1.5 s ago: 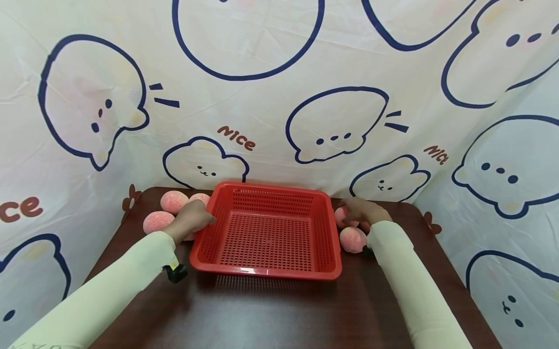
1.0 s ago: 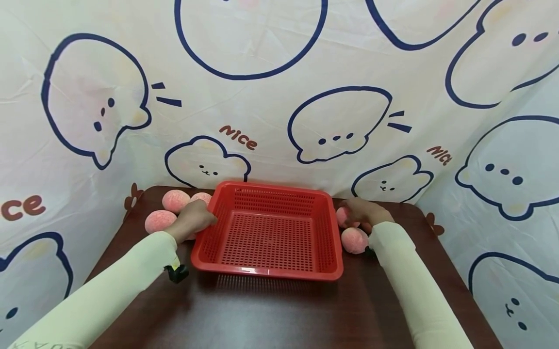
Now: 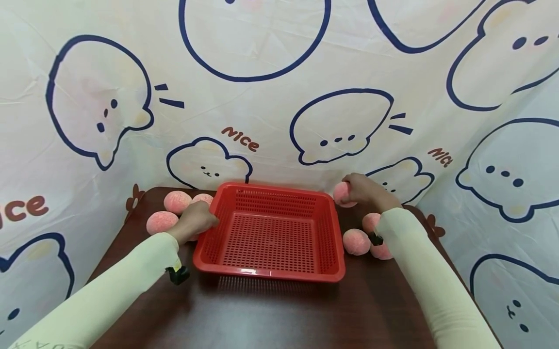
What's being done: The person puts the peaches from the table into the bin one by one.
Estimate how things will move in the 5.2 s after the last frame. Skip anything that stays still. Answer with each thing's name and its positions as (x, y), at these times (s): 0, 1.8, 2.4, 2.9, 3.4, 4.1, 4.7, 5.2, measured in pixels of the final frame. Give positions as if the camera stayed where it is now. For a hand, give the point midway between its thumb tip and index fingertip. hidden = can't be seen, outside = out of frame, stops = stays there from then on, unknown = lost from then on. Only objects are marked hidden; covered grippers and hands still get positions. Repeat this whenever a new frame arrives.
pink peach: (344, 195) (298, 185) (286, 186) (277, 188) (270, 192) (252, 195) (243, 201) (237, 206)
right hand: (332, 197) (289, 185) (277, 186) (269, 188) (261, 193) (243, 195) (233, 201) (228, 205)

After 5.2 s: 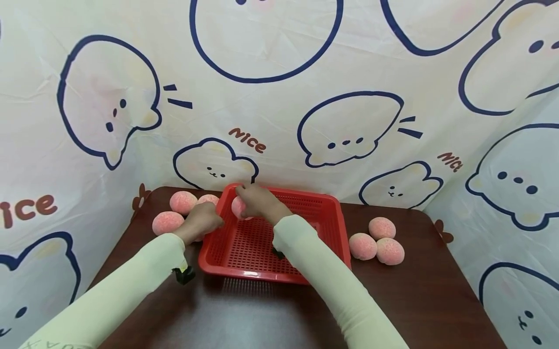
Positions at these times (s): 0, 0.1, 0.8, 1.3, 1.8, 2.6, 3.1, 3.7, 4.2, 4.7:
right hand: (233, 206) (233, 207) (232, 211) (233, 215) (233, 214) (249, 200) (269, 195) (300, 193) (327, 204) (348, 234)

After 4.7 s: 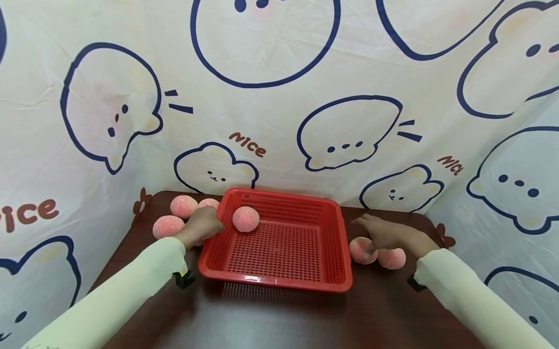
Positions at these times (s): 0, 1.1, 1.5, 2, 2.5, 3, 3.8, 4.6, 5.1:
pink peach: (363, 250) (363, 251) (363, 251) (360, 247) hidden hidden (341, 199) (315, 197) (301, 199)

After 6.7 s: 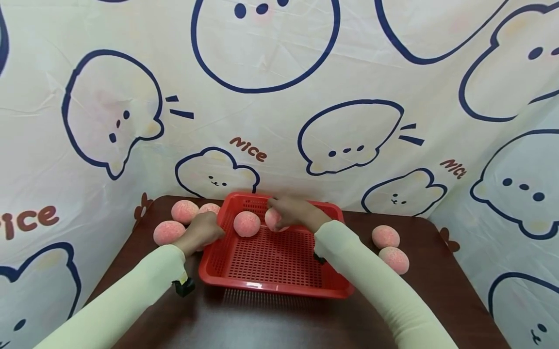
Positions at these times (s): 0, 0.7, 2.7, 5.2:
right hand: (265, 221) (261, 223) (300, 200) unknown

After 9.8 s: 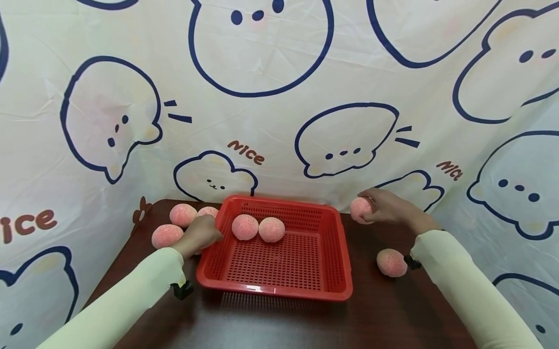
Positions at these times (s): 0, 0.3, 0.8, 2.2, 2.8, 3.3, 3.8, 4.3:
pink peach: (362, 210) (360, 209) (354, 206) (339, 207) (330, 210) (321, 212) (312, 217) (305, 220)
right hand: (351, 208) (350, 206) (345, 204) (329, 206) (321, 209) (311, 211) (302, 217) (294, 220)

